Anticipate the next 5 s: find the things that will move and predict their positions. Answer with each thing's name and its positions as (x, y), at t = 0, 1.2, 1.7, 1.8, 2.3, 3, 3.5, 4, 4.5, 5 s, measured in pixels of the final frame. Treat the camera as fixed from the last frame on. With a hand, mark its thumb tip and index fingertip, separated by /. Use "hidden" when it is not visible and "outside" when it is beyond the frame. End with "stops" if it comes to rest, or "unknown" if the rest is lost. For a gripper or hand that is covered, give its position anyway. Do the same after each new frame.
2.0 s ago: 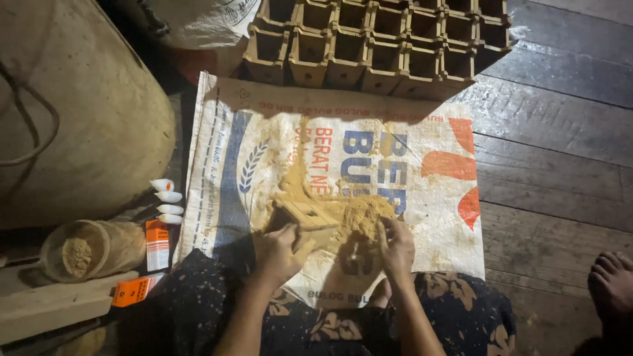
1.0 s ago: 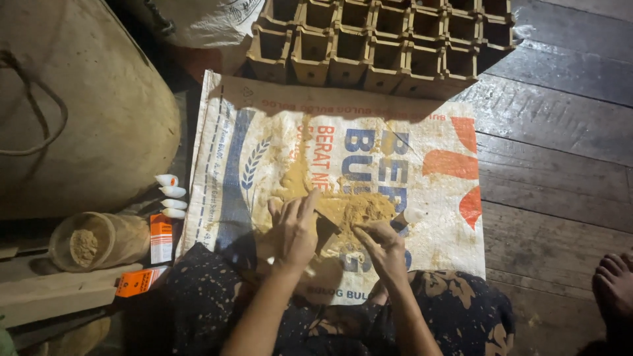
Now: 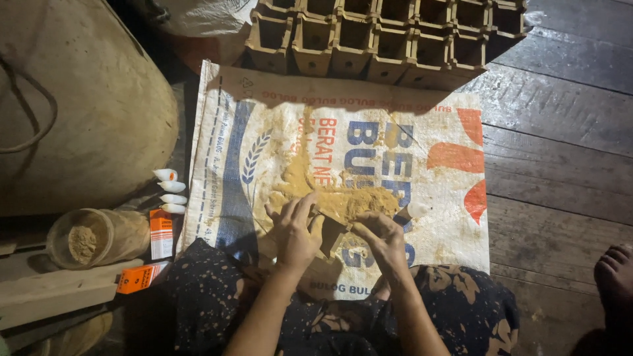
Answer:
hollow wooden box: (324, 231) (325, 237) (328, 241) (329, 241) (333, 241) (336, 239) (333, 236) (330, 230) stops
left hand: (323, 217)/(318, 192) (314, 221)/(316, 206) (328, 228)/(329, 215) (328, 229)/(330, 215) (326, 230)/(329, 216) (330, 228)/(328, 216) (324, 218)/(322, 208) (323, 214)/(319, 204) (325, 214)/(320, 203) (319, 214)/(316, 205)
right hand: (352, 228)/(356, 217) (373, 224)/(374, 224) (337, 231)/(339, 226) (335, 228)/(336, 225) (325, 227)/(334, 215) (341, 209)/(346, 202) (380, 234)/(376, 230) (355, 257)/(357, 248) (348, 256)/(350, 252) (351, 250)/(351, 241)

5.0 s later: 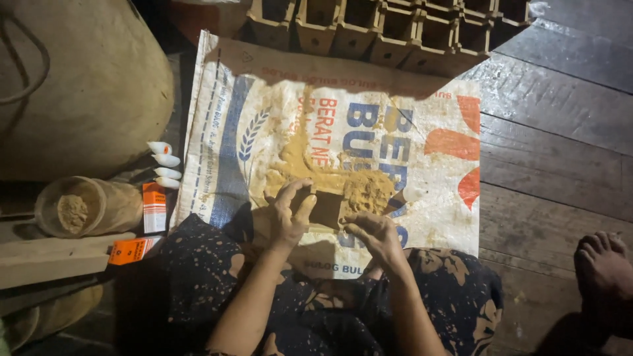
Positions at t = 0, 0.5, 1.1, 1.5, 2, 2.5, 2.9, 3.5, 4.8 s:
left hand: (313, 194)/(310, 185) (314, 194)/(311, 185) (315, 195)/(312, 184) (319, 198)/(315, 187) (319, 201)/(317, 186) (325, 200)/(321, 189) (327, 202)/(322, 192) (322, 198)/(318, 185) (321, 207)/(322, 185)
right hand: (344, 231)/(344, 222) (338, 236)/(344, 215) (363, 216)/(364, 213) (358, 220)/(355, 219) (326, 238)/(318, 235) (313, 232)/(320, 217) (328, 218)/(332, 213) (360, 220)/(362, 216) (328, 197)/(330, 191)

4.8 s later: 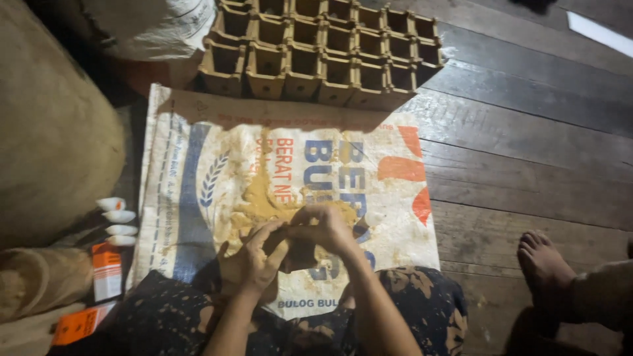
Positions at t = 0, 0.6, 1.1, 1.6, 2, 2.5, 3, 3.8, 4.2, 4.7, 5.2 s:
small white glue bottle: (374, 221) (374, 221) (374, 221) (374, 221) (381, 216) (346, 245) (336, 243) stops
right hand: (290, 235)/(292, 228) (291, 229)/(289, 221) (307, 207)/(308, 211) (370, 225)/(399, 220) (371, 212)/(378, 210) (342, 258)/(352, 239) (337, 252)/(340, 235) (335, 250)/(337, 235) (335, 250)/(337, 237) (335, 246)/(332, 237) (337, 249)/(331, 238)

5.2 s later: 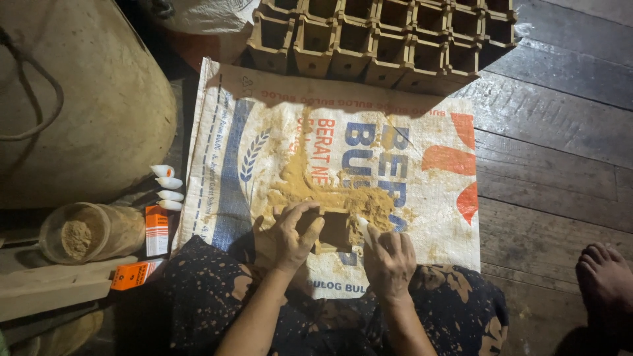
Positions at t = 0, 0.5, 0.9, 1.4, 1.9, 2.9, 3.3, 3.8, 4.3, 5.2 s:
small white glue bottle: (365, 230) (363, 231) (369, 229) (339, 227) (335, 228) (375, 264) (367, 261) (367, 264) (365, 263) (340, 266)
right hand: (371, 235)/(366, 223) (371, 234)/(365, 223) (372, 232)/(374, 223) (346, 234)/(346, 220) (342, 235)/(341, 222) (376, 269)/(381, 257) (378, 275)/(376, 255) (375, 267)/(375, 257) (362, 265)/(374, 255) (349, 265)/(345, 257)

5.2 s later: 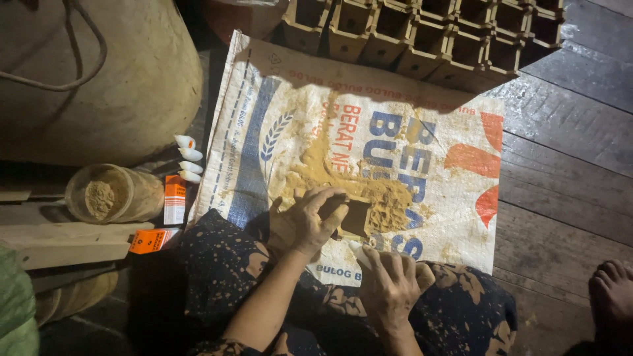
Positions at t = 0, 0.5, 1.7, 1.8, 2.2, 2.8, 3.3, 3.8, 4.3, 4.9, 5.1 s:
hollow wooden box: (351, 218) (328, 208) (308, 191) (306, 171) (269, 143) (342, 182) (440, 154) (513, 123) (502, 111) (493, 110) (493, 110)
small white glue bottle: (360, 254) (439, 231) (418, 213) (418, 214) (426, 218) stops
hollow wooden box: (497, 66) (497, 66) (497, 66) (497, 66) (497, 66) (497, 66) (497, 66) (497, 66) (497, 66) (544, 41) (464, 117)
left hand: (345, 208)/(344, 192) (316, 195)/(318, 180) (263, 201)/(305, 192) (296, 195)/(312, 194) (287, 165)/(276, 157) (333, 200)/(342, 199) (293, 170)/(280, 147) (304, 168)/(294, 148) (308, 164)/(301, 147) (305, 161)/(299, 147) (302, 159)/(295, 146)
right hand: (367, 254)/(365, 246) (426, 240)/(440, 221) (414, 224)/(424, 210) (412, 224)/(423, 211) (446, 235)/(473, 213) (353, 211)/(350, 197) (454, 164)/(455, 172) (503, 138)/(506, 139) (496, 81)/(498, 72) (553, 60)/(546, 63) (485, 139)/(470, 127)

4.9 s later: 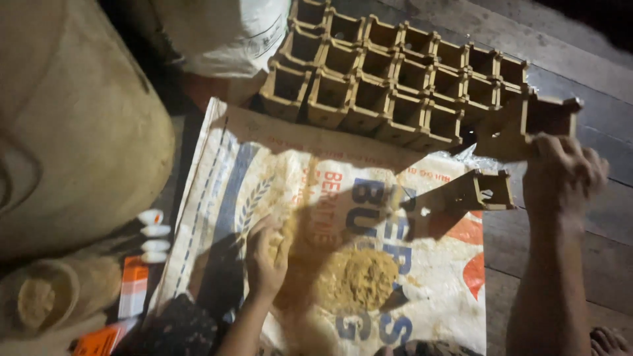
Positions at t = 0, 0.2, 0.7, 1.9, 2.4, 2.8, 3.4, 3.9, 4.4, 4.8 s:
hollow wooden box: (529, 127) (455, 210) (299, 299) (320, 283) (320, 282) (321, 282) (323, 277) stops
left hand: (287, 240)/(281, 226) (284, 239)/(276, 224) (307, 283)/(310, 280) (316, 291)/(310, 279) (321, 297)/(308, 273) (319, 294)/(309, 292) (326, 295)/(311, 299) (327, 294)/(309, 296) (322, 293)/(310, 294) (324, 294)/(314, 293)
right hand: (539, 144)/(533, 147) (478, 236)/(462, 224) (309, 332)/(298, 307) (350, 286)/(354, 276) (344, 290)/(352, 276) (345, 282)/(353, 275) (345, 281)/(355, 273) (359, 283)/(363, 270) (359, 282)/(360, 279) (342, 282)/(354, 269)

